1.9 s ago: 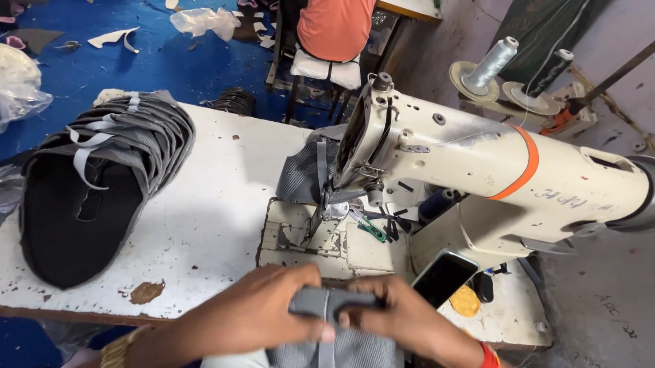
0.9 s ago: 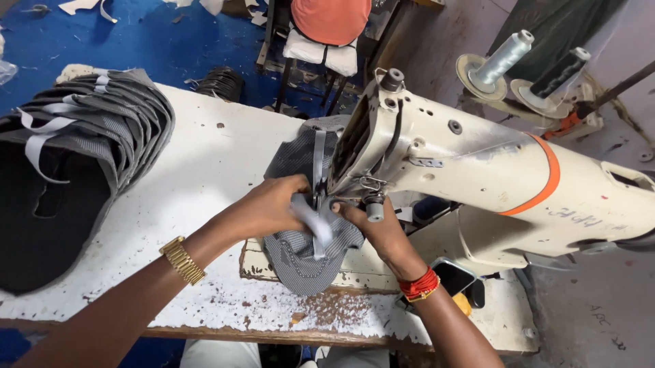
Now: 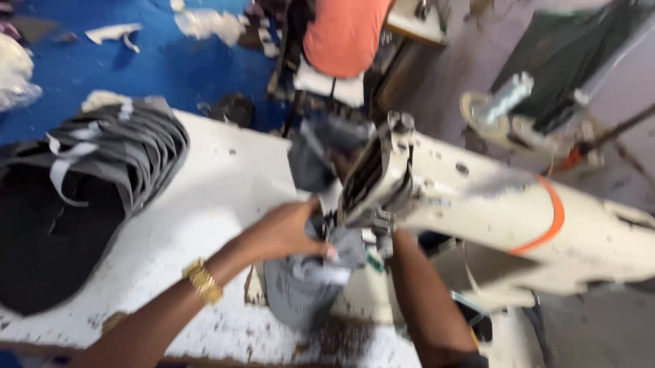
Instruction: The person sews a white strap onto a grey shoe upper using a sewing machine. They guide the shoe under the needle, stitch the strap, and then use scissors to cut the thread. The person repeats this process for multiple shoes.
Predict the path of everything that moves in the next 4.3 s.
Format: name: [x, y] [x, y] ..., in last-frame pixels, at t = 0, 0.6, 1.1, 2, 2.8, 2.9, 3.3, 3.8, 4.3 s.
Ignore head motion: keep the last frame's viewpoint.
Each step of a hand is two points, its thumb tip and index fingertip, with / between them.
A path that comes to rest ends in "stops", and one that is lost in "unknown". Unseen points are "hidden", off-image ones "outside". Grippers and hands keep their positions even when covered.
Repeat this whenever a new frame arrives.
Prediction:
grey shoe upper with white strap: [312, 271] [306, 263] [311, 256] [307, 253] [313, 258] [312, 259] [302, 262] [298, 265] [296, 268]
grey shoe upper with white strap: [325, 151] [312, 125] hidden hidden hidden hidden hidden hidden hidden
left hand: [334, 256]/[328, 203] [322, 256]/[314, 225] [317, 265]/[313, 225] [315, 266]/[313, 219] [316, 268]/[315, 225] [314, 267]/[316, 223] [317, 247]/[318, 217] [304, 214]/[306, 182] [316, 210]/[326, 201]
right hand: [359, 221]/[351, 204] [331, 253]/[331, 224] [329, 285]/[336, 275] [326, 296]/[321, 283] [324, 300]/[324, 254] [322, 297]/[322, 251] [321, 284]/[320, 234] [325, 281]/[323, 244] [328, 282]/[319, 236]

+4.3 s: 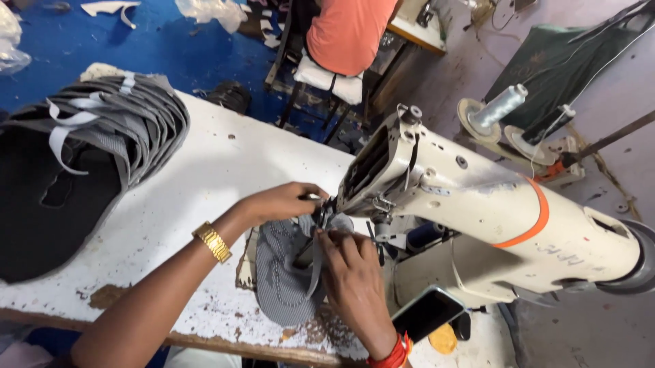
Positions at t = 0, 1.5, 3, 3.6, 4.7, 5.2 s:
grey shoe upper with white strap: [295, 261] [295, 257] [313, 255] [315, 249] [313, 209] [307, 198]
left hand: [318, 207]/[327, 199] [313, 213]/[310, 191] [289, 201]/[291, 194] [296, 263]/[296, 236] [310, 207]/[307, 183] [303, 187]/[303, 162]
right hand: [327, 276]/[322, 230] [367, 284]/[372, 253] unknown

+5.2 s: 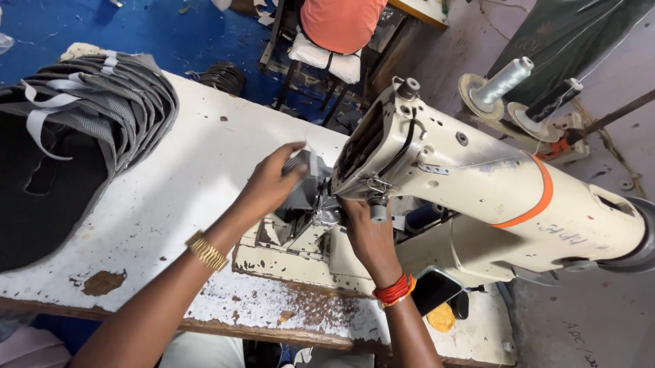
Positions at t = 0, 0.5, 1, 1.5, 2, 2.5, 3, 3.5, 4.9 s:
grey shoe upper with white strap: [307, 186] [308, 250] [322, 266] [309, 258] [309, 262] [305, 262] stops
left hand: [303, 174]/[302, 150] [300, 246]/[273, 180] [327, 234]/[306, 224] [324, 235]/[307, 217] [323, 234]/[312, 219] [318, 226]/[312, 222] [322, 227]/[313, 220] [315, 222]/[310, 219] [313, 213]/[301, 195]
right hand: [355, 219]/[348, 195] [346, 240]/[342, 229] [349, 231]/[344, 219] [321, 300]/[311, 273] [325, 262]/[336, 247] [324, 260]/[326, 252] [323, 255]/[324, 250] [315, 280]/[329, 233] [324, 265]/[323, 218]

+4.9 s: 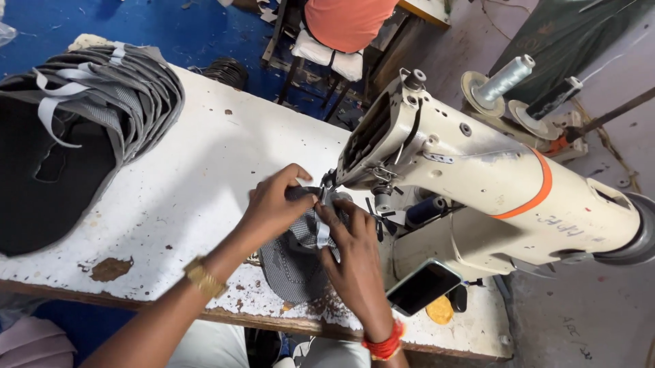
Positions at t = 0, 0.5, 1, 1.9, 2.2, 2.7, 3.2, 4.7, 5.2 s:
grey shoe upper with white strap: [303, 248] [309, 237] [311, 237] [311, 238] [311, 238] [310, 237] [310, 237] [305, 239] [299, 239]
left hand: [314, 199]/[303, 180] [310, 221]/[313, 198] [312, 228]/[316, 205] [314, 227]/[320, 212] [317, 231]/[319, 209] [315, 237]/[316, 207] [314, 223]/[315, 198] [312, 216]/[314, 187] [315, 169]/[314, 148]
right hand: [325, 250]/[325, 203] [329, 229]/[325, 209] [328, 241]/[327, 227] [329, 253]/[324, 230] [332, 261]/[322, 234] [327, 266]/[324, 218] [321, 255]/[325, 209] [330, 253]/[323, 203] [334, 256]/[321, 204]

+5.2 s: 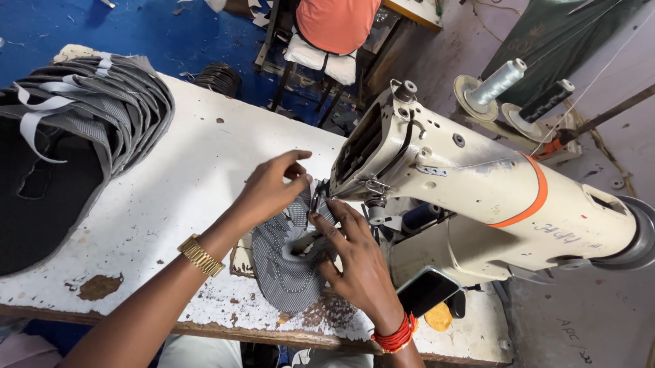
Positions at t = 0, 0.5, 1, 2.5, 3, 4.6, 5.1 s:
grey shoe upper with white strap: [294, 250] [298, 246] [309, 232] [307, 225] [311, 216] [309, 184] [307, 185]
left hand: [309, 178]/[308, 157] [309, 196]/[304, 174] [310, 224]/[299, 194] [298, 237]/[301, 214] [301, 234]/[305, 210] [308, 202]/[313, 171] [307, 202]/[316, 178]
right hand: [329, 266]/[315, 215] [334, 253]/[320, 213] [340, 244]/[328, 204] [320, 260]/[327, 227] [321, 258]/[331, 222] [374, 251]/[381, 225] unknown

